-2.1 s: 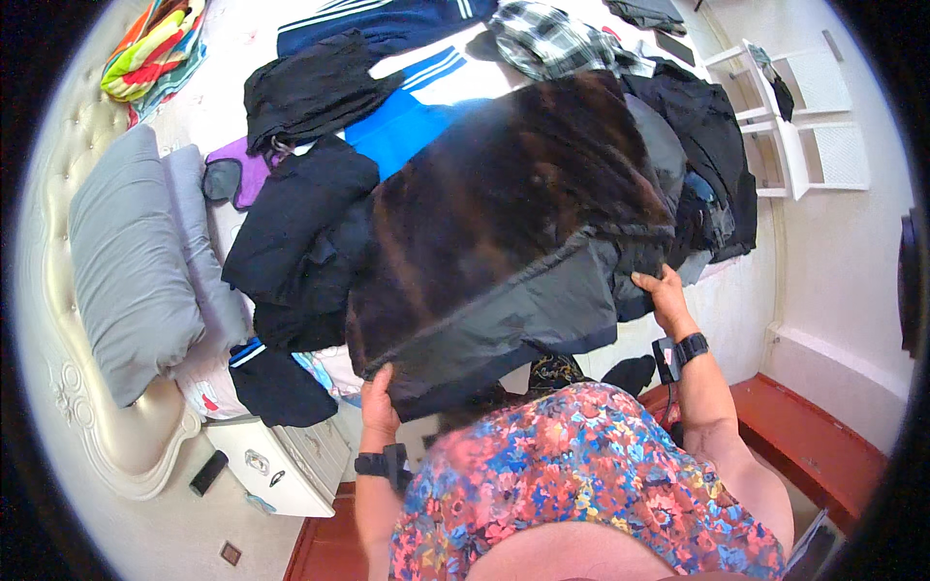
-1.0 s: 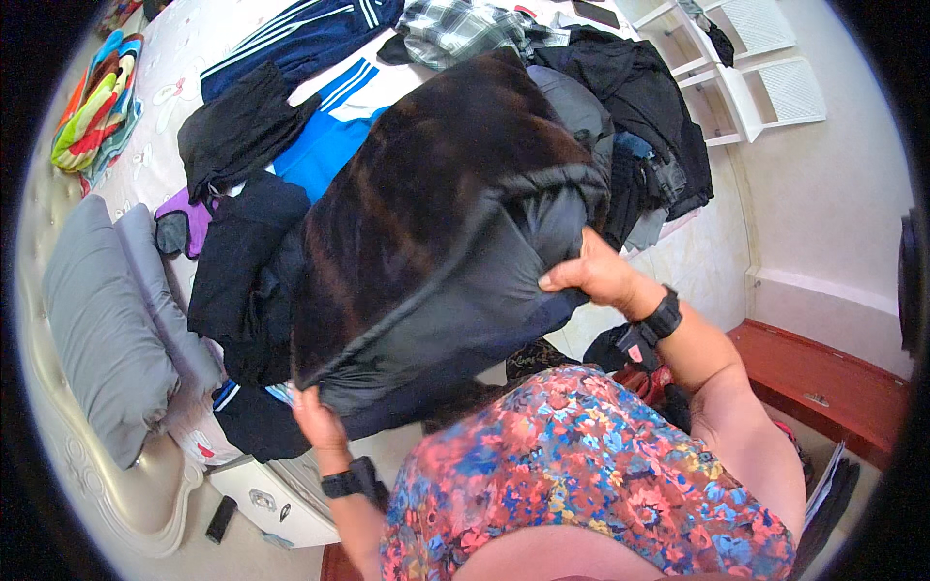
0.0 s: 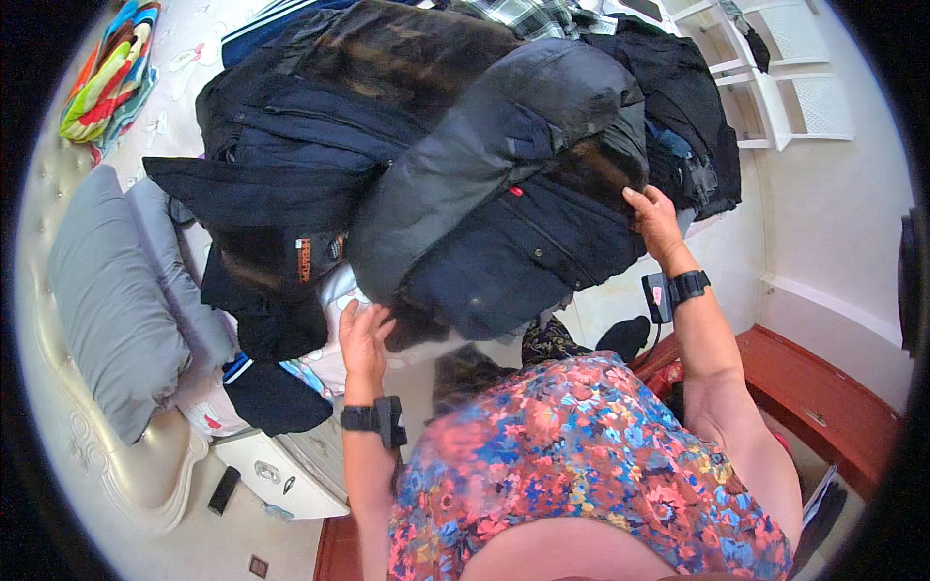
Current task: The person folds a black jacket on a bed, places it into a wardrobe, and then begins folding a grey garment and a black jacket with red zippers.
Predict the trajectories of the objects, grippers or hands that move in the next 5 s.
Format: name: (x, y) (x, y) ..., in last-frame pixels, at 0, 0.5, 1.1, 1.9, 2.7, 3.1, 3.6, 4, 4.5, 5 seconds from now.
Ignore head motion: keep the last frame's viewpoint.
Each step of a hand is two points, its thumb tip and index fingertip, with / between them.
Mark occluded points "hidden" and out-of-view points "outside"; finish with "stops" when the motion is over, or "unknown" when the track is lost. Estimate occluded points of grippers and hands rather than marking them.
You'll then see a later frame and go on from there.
black jacket with brown fur lining: (421, 182) (401, 180) (500, 173) (535, 202) (559, 213) (551, 205) (519, 201) (498, 216) (501, 222) (521, 221)
left hand: (364, 308)/(361, 301) (360, 284)/(362, 282) (502, 348)/(511, 353) (401, 269)/(405, 257) (467, 237)/(474, 212) (482, 310)/(496, 296) (460, 341)/(473, 319) (383, 322)/(384, 297) (387, 344)/(388, 335) (362, 318)/(365, 310)
right hand: (624, 194)/(624, 189) (592, 186)/(588, 144) (728, 115)/(734, 95) (590, 353)/(581, 332) (604, 414)/(602, 410) (599, 380)/(594, 373) (583, 362)/(578, 352) (578, 387)/(565, 354) (569, 382)/(567, 364) (559, 372)/(554, 352)

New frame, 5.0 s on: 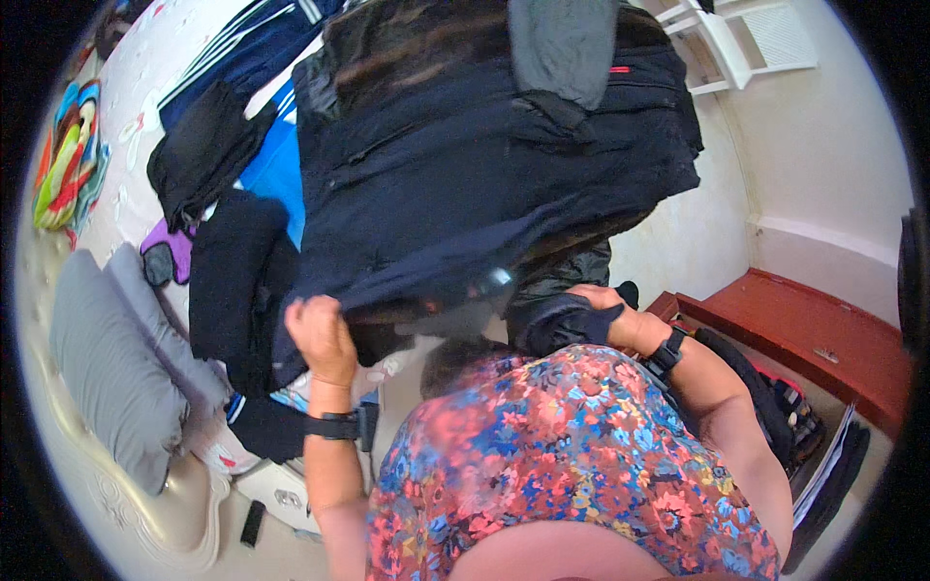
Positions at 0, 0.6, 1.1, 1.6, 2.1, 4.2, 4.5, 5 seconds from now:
black jacket with brown fur lining: (487, 167) (533, 135) (451, 144) (491, 131) (483, 123) (456, 124) (439, 123) (436, 113)
left hand: (337, 312)/(338, 302) (337, 245)/(331, 221) (386, 228)/(379, 188) (412, 152)/(422, 138) (555, 217)/(574, 192) (536, 225)/(530, 209) (541, 225)/(540, 202) (547, 198)/(558, 188)
right hand: (567, 327)/(557, 305) (648, 180)/(650, 168) (590, 208)/(598, 206) (670, 184)/(677, 174) (589, 210)/(597, 199) (565, 240)/(583, 216) (555, 234)/(585, 230) (587, 200)/(597, 191)

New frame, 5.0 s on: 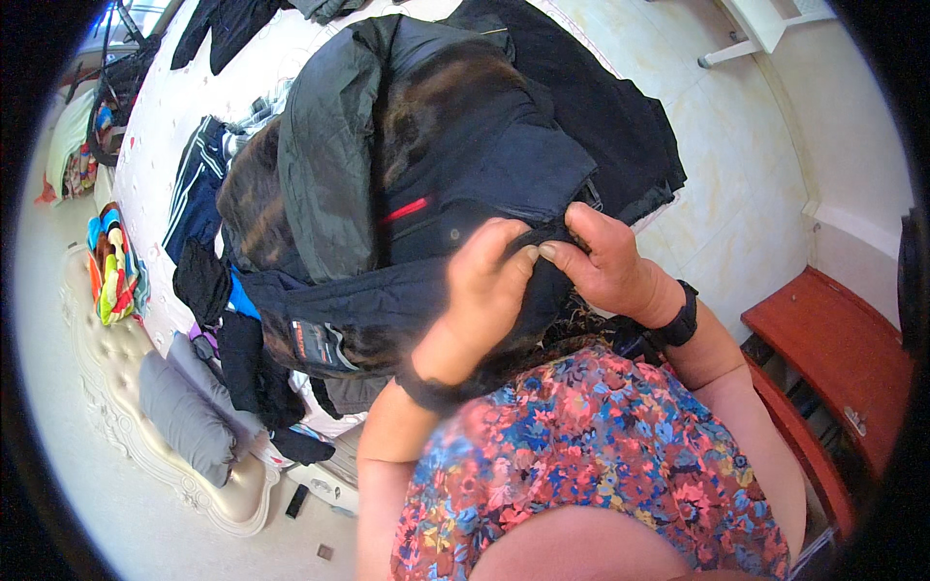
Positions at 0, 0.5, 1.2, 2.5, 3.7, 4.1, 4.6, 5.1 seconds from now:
black jacket with brown fur lining: (407, 211) (405, 196) (407, 188) (428, 219) (391, 210) (391, 231) (406, 239) (349, 260)
left hand: (524, 248)/(528, 239) (533, 234)/(529, 221) (537, 226)/(535, 215) (338, 312)/(339, 303) (338, 345)/(328, 332) (363, 373)/(353, 366) (374, 395)/(359, 391) (318, 398)/(307, 390)
right hand: (556, 244)/(562, 233) (551, 235)/(560, 222) (562, 222)/(575, 218) (660, 111)/(659, 101) (416, 309)/(376, 306) (383, 297)/(369, 292) (352, 205)/(340, 201) (264, 207)/(254, 211)

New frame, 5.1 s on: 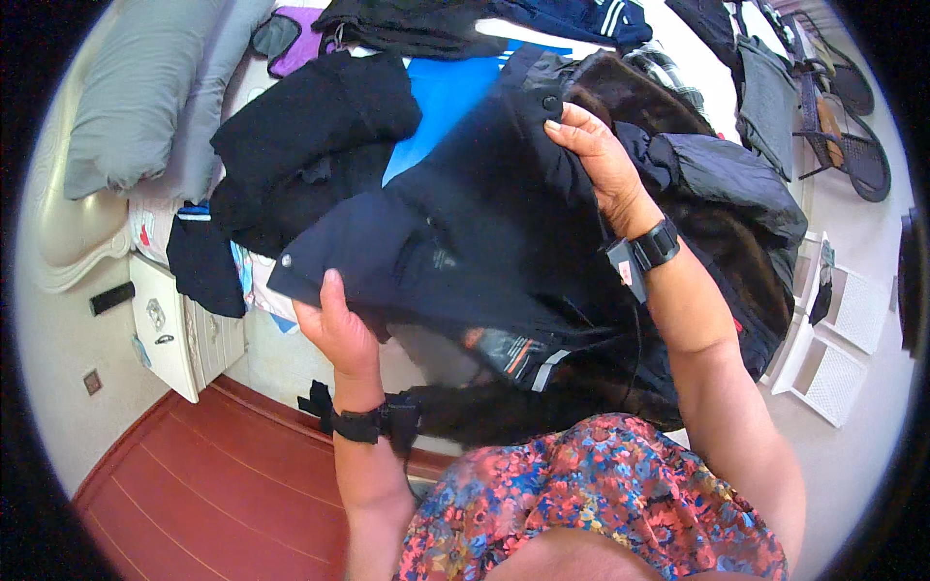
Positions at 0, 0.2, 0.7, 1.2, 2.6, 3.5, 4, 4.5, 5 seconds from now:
black jacket with brown fur lining: (559, 254) (560, 250) (567, 263) (598, 238) (608, 244) (612, 249) (608, 253) stops
left hand: (328, 274)/(317, 251) (337, 232)/(317, 205) (369, 235)/(360, 200) (475, 251)/(460, 210) (492, 248)/(495, 243) (494, 252)/(497, 258) (491, 256)/(486, 270) (490, 285)/(506, 260) (486, 296)/(501, 279)
right hand: (549, 124)/(531, 106) (559, 121)/(542, 102) (512, 160)/(512, 144) (498, 197)/(493, 181) (491, 209)/(489, 219) (508, 230)/(501, 233) (508, 246)/(505, 240) (495, 282)/(502, 239) (498, 282)/(498, 245)

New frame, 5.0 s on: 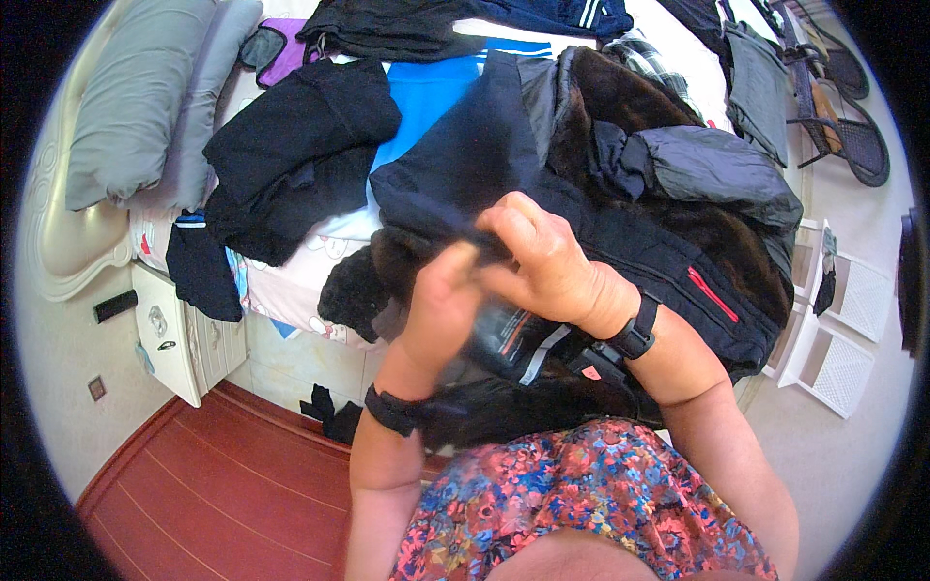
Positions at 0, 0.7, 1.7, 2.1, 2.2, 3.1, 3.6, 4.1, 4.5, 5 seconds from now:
black jacket with brown fur lining: (599, 232) (596, 231) (595, 226) (599, 227) (601, 228) (601, 230) (572, 248) (593, 241) (596, 259) (622, 264)
left hand: (479, 282)/(493, 264) (475, 289)/(484, 274) (451, 246)/(448, 193) (477, 242)/(488, 211) (476, 242)/(485, 217) (480, 251)/(479, 230) (394, 158)/(391, 148) (406, 89)/(397, 77) (384, 89)/(378, 85) (362, 82)/(362, 87)
right hand: (489, 267)/(486, 228) (491, 271)/(485, 254) (499, 243)/(501, 223) (499, 242)/(500, 222) (500, 246)/(499, 227) (501, 255)/(502, 237) (626, 215)/(624, 178) (713, 284)/(711, 274) (677, 366)/(685, 350) (709, 440)/(715, 429)

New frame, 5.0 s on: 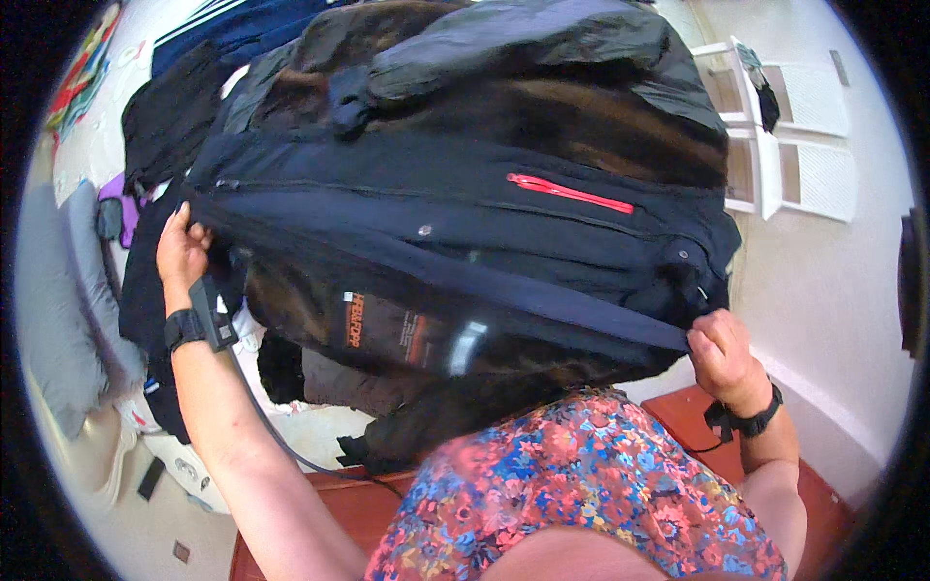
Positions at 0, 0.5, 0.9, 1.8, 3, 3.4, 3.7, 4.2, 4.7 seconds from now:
black jacket with brown fur lining: (465, 225) (505, 220) (498, 218) (480, 207) (468, 208) stops
left hand: (185, 203)/(187, 206) (175, 209)/(176, 215) (186, 214)/(190, 219) (436, 267)/(434, 248) (428, 275)/(438, 273) (429, 270)/(438, 264) (428, 269)/(436, 265) (428, 270)/(434, 268) (428, 260)/(435, 266)
right hand: (693, 347)/(692, 336) (700, 293)/(700, 286) (699, 271)/(700, 264) (488, 268)/(483, 259) (454, 247)/(446, 248) (451, 246)/(441, 263) (452, 253)/(436, 261) (450, 258)/(431, 248) (454, 272)/(433, 253)

